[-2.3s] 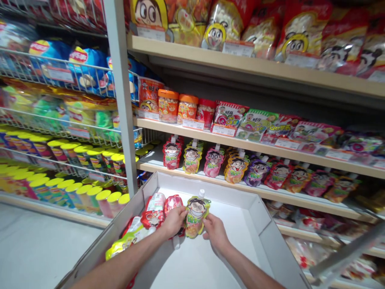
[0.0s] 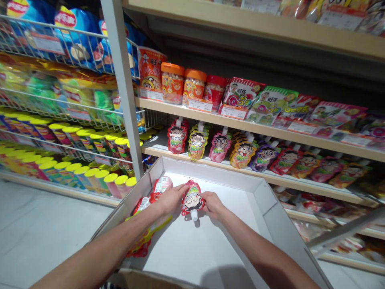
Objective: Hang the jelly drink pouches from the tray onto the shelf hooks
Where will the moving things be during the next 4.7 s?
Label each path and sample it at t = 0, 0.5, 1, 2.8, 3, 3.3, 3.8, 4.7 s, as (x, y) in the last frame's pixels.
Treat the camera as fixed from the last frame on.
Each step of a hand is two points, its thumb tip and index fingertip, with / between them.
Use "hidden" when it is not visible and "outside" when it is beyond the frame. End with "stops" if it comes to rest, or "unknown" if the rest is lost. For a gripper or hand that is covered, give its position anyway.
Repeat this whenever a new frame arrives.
red jelly pouch: (192, 200) (193, 191) (197, 192) (172, 139) (173, 137) stops
red jelly pouch: (161, 189) (161, 189) (161, 189) (161, 189) (161, 189) (161, 189) (160, 196) (182, 198)
left hand: (183, 200)/(192, 187) (192, 189)/(193, 192) unknown
right hand: (199, 194)/(199, 196) (201, 193)/(200, 190) (205, 191)/(206, 196) (180, 146)/(177, 147) (178, 145)/(179, 141) (172, 152)/(183, 142) (174, 214)/(167, 198) (191, 180)/(188, 187)

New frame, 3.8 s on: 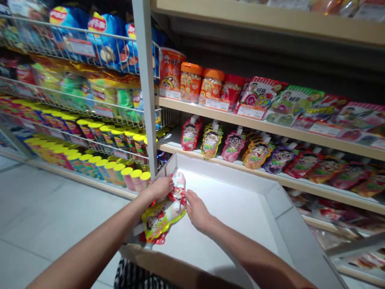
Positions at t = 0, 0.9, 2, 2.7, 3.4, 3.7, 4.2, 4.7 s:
red jelly pouch: (177, 189) (199, 193) (221, 199) (215, 195) (188, 138) stops
yellow-green jelly pouch: (161, 219) (161, 219) (161, 219) (161, 219) (161, 219) (161, 219) (161, 219) (173, 231)
left hand: (172, 186)/(174, 185) (194, 184)/(191, 189) (215, 183)/(214, 183) (210, 197)/(208, 198) (182, 140)/(182, 144) (181, 137)/(181, 140) (183, 162)/(185, 160) (180, 203)/(185, 204)
right hand: (189, 207)/(182, 192) (206, 177)/(203, 183) unknown

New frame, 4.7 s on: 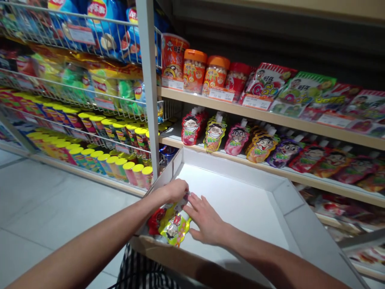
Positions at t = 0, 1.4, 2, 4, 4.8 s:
yellow-green jelly pouch: (176, 222) (211, 186) (213, 137) (213, 133) (213, 133)
red jelly pouch: (156, 221) (156, 221) (156, 221) (166, 214) (195, 200)
left hand: (183, 194)/(188, 195) (203, 181)/(202, 184) (203, 138)/(205, 141) (179, 187)/(179, 187) (194, 182)/(193, 182)
right hand: (191, 233)/(183, 207) (217, 184)/(216, 184) (219, 139)/(217, 141) (181, 219)/(174, 213) (196, 204)/(189, 194)

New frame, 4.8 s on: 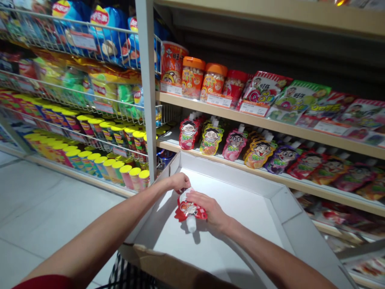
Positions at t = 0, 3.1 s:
red jelly pouch: (190, 208) (201, 184)
left hand: (190, 188)/(189, 189) (203, 167)/(204, 172)
right hand: (191, 212)/(184, 202) (220, 187)/(218, 182)

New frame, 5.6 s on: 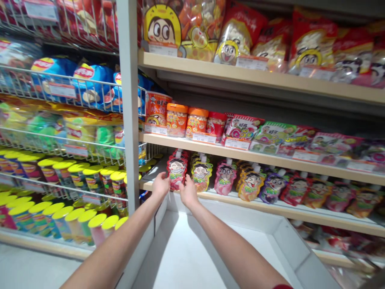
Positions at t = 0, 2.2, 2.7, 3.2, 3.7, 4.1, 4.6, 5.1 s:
bunch of assorted jelly pouches: (238, 181) hidden hidden (230, 190) outside stops
yellow-green jelly pouch: hidden hidden hidden hidden (229, 235) (231, 246) (232, 233) (237, 215)

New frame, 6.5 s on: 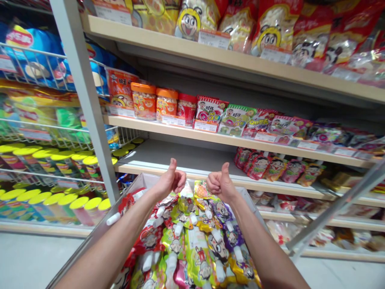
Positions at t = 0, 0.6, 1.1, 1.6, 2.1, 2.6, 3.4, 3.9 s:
yellow-green jelly pouch: (203, 190) (209, 189) (210, 181) (227, 174) (241, 164) stops
purple jelly pouch: (221, 212) (221, 212) (221, 212) (221, 212) (221, 212) (221, 212) (230, 204) (239, 205)
left hand: (172, 158)/(179, 186) (193, 185)/(193, 185) (205, 175)/(206, 173) (222, 166)/(220, 169) (233, 160)/(235, 160) (230, 160)/(231, 159) (211, 205)/(217, 199) (219, 195)/(225, 190)
right hand: (225, 163)/(219, 185) (226, 191)/(227, 199) (220, 177)/(218, 178) (237, 174)/(233, 174) (249, 164)/(246, 163) unknown

